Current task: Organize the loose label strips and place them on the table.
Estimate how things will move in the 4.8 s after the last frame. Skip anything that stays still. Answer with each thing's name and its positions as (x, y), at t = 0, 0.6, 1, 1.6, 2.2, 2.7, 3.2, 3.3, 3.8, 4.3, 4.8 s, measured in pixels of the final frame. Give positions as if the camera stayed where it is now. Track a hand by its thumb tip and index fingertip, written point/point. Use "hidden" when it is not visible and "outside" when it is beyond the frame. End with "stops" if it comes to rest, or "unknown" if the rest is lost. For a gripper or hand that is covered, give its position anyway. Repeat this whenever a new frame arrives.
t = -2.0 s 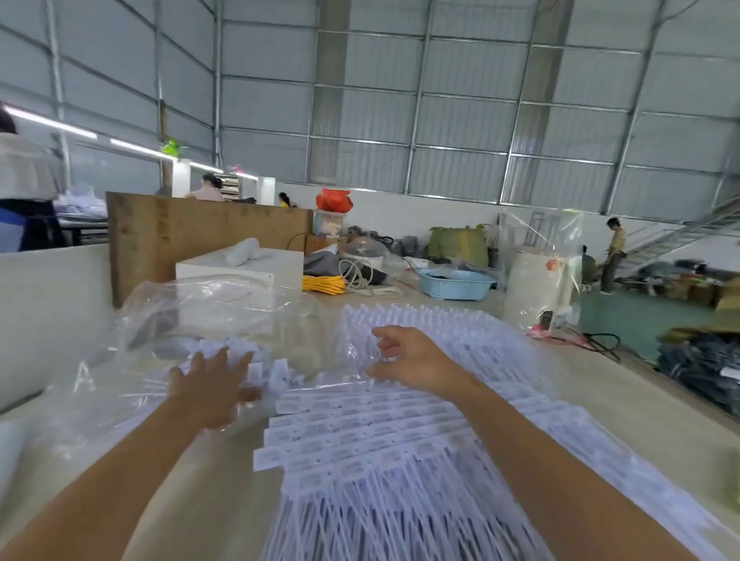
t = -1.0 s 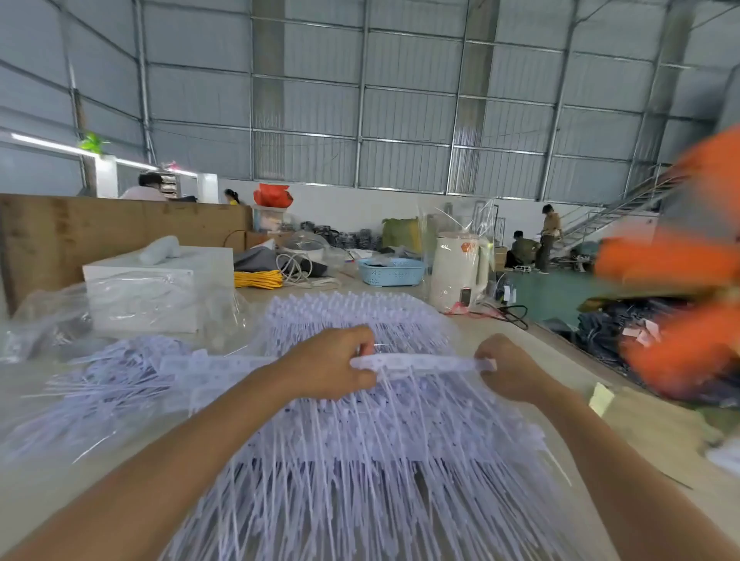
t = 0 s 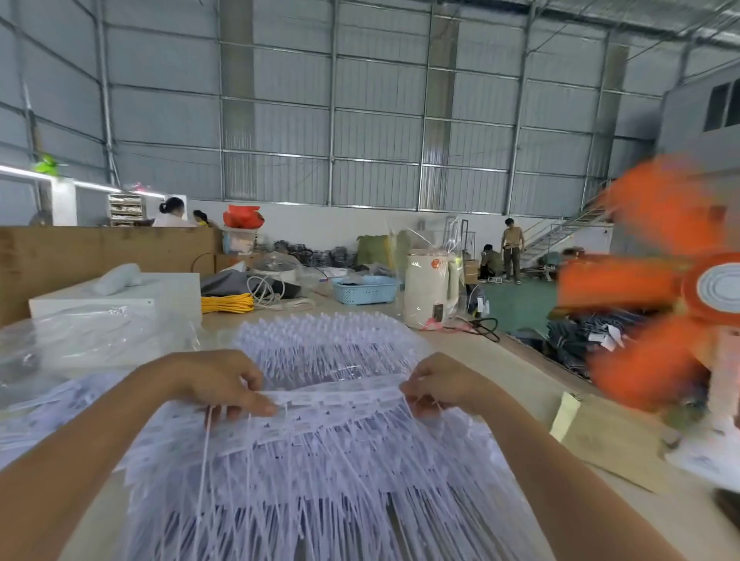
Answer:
long white label strip with strings: (283, 400) (281, 398) (239, 432) (239, 430) (233, 432) (245, 435) (234, 416) (232, 420) (217, 421) (222, 427) (232, 413)
left hand: (279, 413)/(249, 409) (274, 424)/(254, 399) (391, 398)/(376, 384) (383, 388)/(367, 403) (391, 389)/(393, 401) (380, 391)/(362, 371) (367, 375)/(348, 399) (364, 377)/(352, 405) (361, 389)/(349, 401) (361, 391)/(351, 406) (366, 377)/(366, 382)
right hand: (403, 389)/(411, 404) (392, 364)/(400, 365) (374, 372)/(377, 377) (382, 361)/(399, 386) (445, 324)/(440, 338) (363, 365)/(372, 380) (365, 378)/(368, 388) (366, 379)/(371, 388) (427, 355)/(426, 368) (381, 325)/(400, 342) (353, 368)/(372, 370)

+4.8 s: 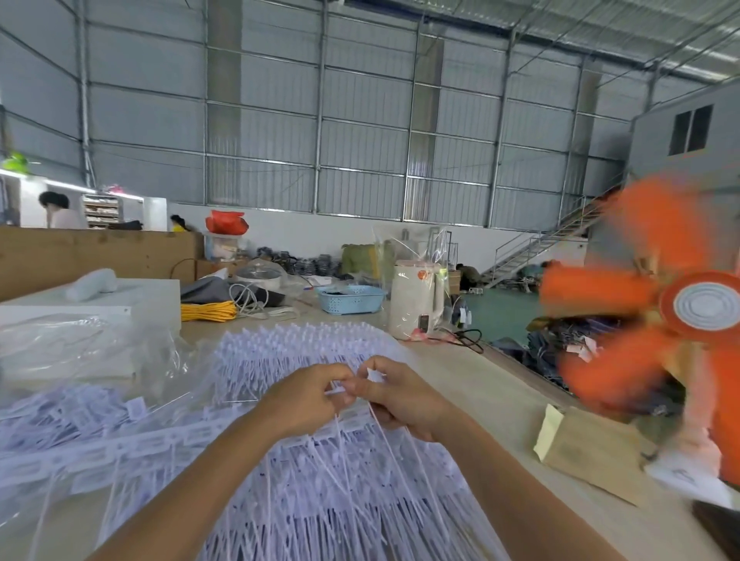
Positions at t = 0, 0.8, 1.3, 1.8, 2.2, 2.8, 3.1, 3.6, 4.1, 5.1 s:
long white label strip with strings: (214, 430) (200, 427) (213, 418) (260, 422) (235, 426) (240, 423) (231, 407) (221, 427) (221, 424) (302, 400)
left hand: (355, 391)/(355, 397) (357, 384)/(310, 402) (361, 377)/(324, 400) (366, 380)/(334, 408) (327, 377)/(310, 408) (341, 393)/(336, 394) (342, 370)/(331, 392) (342, 384)/(348, 402) (336, 377)/(330, 397) (317, 405)/(333, 411)
right hand: (342, 382)/(361, 384) (358, 348)/(373, 376) (347, 359)/(364, 395) (389, 352)/(399, 389) (401, 316)/(405, 340) (366, 292)/(386, 324) (349, 361)/(350, 377) (330, 342)/(330, 386) (337, 342)/(345, 384) (429, 333)/(421, 350)

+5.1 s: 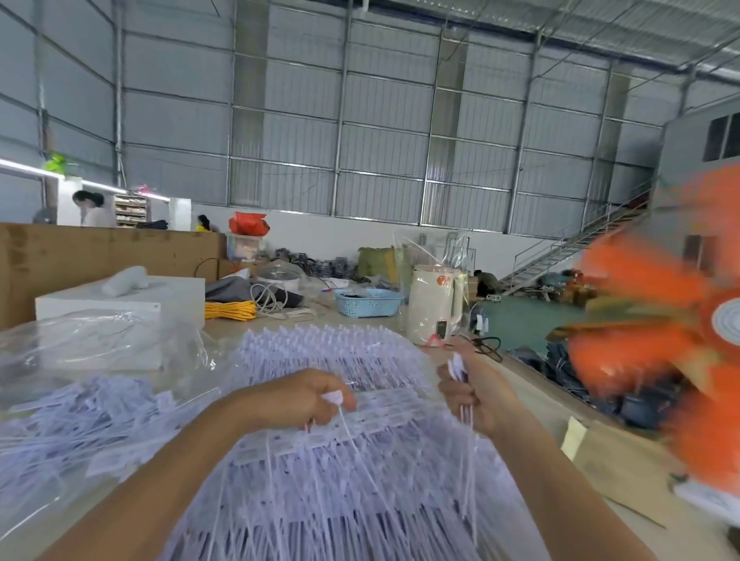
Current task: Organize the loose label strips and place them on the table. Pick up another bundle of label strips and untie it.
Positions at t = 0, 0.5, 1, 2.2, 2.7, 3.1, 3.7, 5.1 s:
long white label strip with strings: (324, 400) (332, 399) (335, 401) (349, 397) (310, 398) (355, 438) (355, 374) (326, 406)
left hand: (339, 406)/(355, 412) (345, 404)/(346, 369) (349, 387)/(343, 410) (366, 398)/(354, 411) (342, 379)/(329, 409) (373, 431)/(357, 461) (357, 398)/(363, 375) (338, 397)/(320, 410)
right hand: (451, 340)/(442, 356) (325, 372)/(340, 411) (343, 360)/(352, 398) (354, 363)/(371, 408) (431, 356)/(431, 383) (473, 273)/(476, 321) (361, 338)/(364, 387) (347, 373)/(357, 396)

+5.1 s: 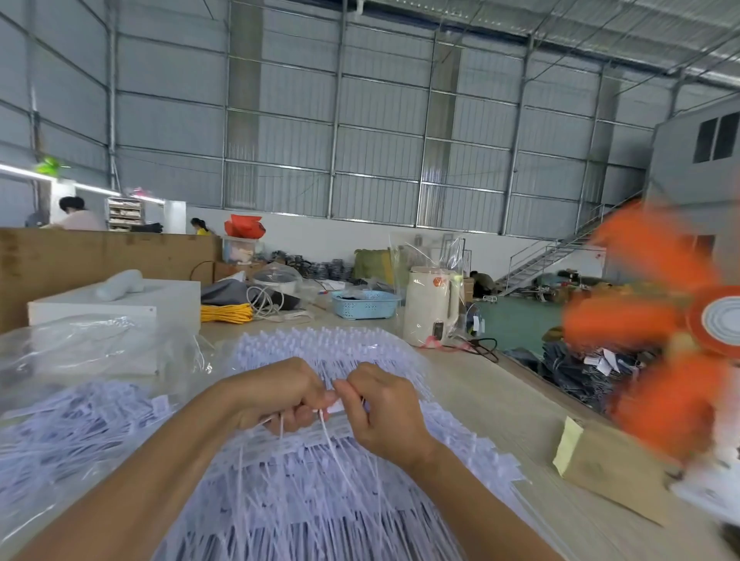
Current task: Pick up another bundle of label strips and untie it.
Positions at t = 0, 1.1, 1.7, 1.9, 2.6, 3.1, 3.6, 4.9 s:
long white label strip with strings: (324, 408) (315, 413) (253, 300) (365, 394) (414, 331) (347, 368) (288, 374) (39, 412)
clear plastic bag of loose labels: (95, 403) (95, 403) (95, 403) (95, 403) (95, 403) (95, 403) (95, 403) (11, 409)
left hand: (335, 400)/(317, 413) (338, 395)/(326, 420) (270, 282)/(242, 319) (351, 396)/(325, 432) (336, 328)/(346, 364) (372, 379)/(368, 389) (308, 373)/(301, 388) (68, 438)/(76, 413)
right hand: (345, 375)/(354, 398) (335, 368)/(357, 396) (426, 322)/(418, 339) (374, 340)/(386, 376) (411, 270)/(407, 293) (363, 292)/(351, 319) (266, 322)/(287, 336) (196, 382)/(180, 345)

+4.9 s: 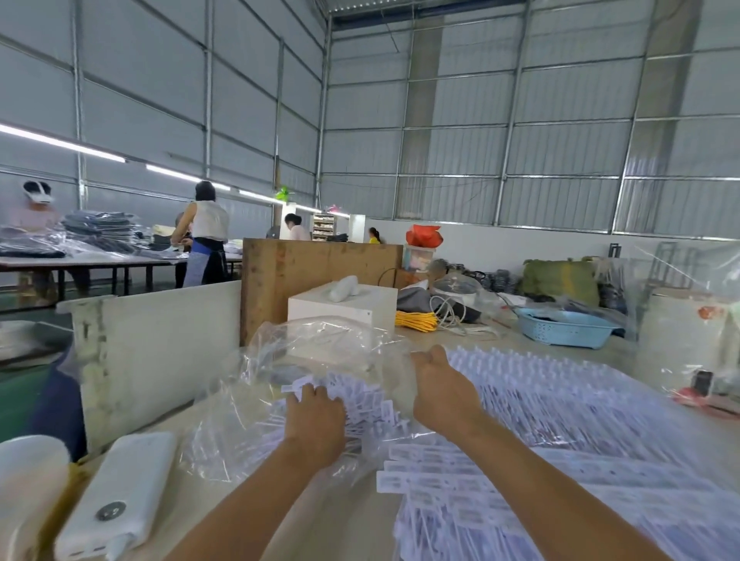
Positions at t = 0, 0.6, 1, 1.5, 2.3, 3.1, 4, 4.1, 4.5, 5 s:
short white label strip with strings: hidden (569, 485) (613, 461) (657, 308) (618, 470) (631, 485) (627, 489) (631, 489) (634, 493) (642, 524)
clear plastic bag of loose labels: (306, 399) (327, 401) stops
left hand: (323, 425)/(326, 402) (586, 548)/(554, 501) (613, 478)/(596, 464) (681, 302)/(677, 281) (610, 446)/(590, 479) (631, 458)/(618, 498) (629, 474)/(601, 505) (630, 468)/(607, 500) (623, 468)/(618, 503) (669, 526)/(642, 519)
right hand: (425, 399)/(409, 357) (682, 479)/(690, 470) outside outside (626, 447)/(639, 477) outside (643, 464)/(628, 482) (644, 467)/(632, 488) (643, 470)/(641, 492) (710, 461)/(705, 478)

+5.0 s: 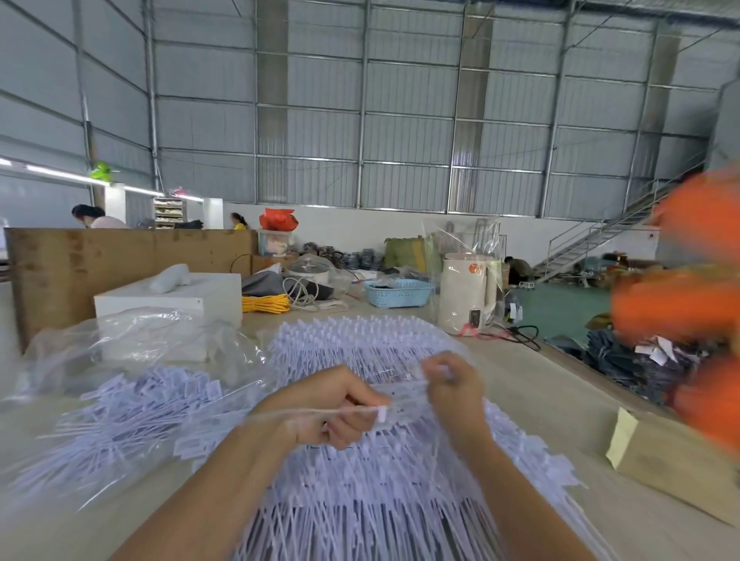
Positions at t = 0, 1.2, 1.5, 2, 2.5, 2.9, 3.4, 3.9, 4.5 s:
short white label strip with strings: (379, 413) (364, 409) (369, 411) (380, 391) (365, 401) (344, 398) (372, 402) (367, 394) (406, 392)
left hand: (387, 408)/(364, 407) (379, 412)/(365, 412) (366, 403)/(362, 414) (370, 378)/(369, 406) (359, 393)/(350, 397) (346, 380)/(337, 402) (364, 385)/(353, 408) (363, 397)/(376, 402) (405, 400)/(395, 406)
right hand: (427, 362)/(421, 373) (370, 391)/(373, 404) (373, 391)/(374, 404) (394, 374)/(392, 387) (378, 384)/(378, 398) (459, 363)/(460, 370) (374, 379)/(370, 399) (371, 376)/(367, 394) (409, 358)/(405, 374)

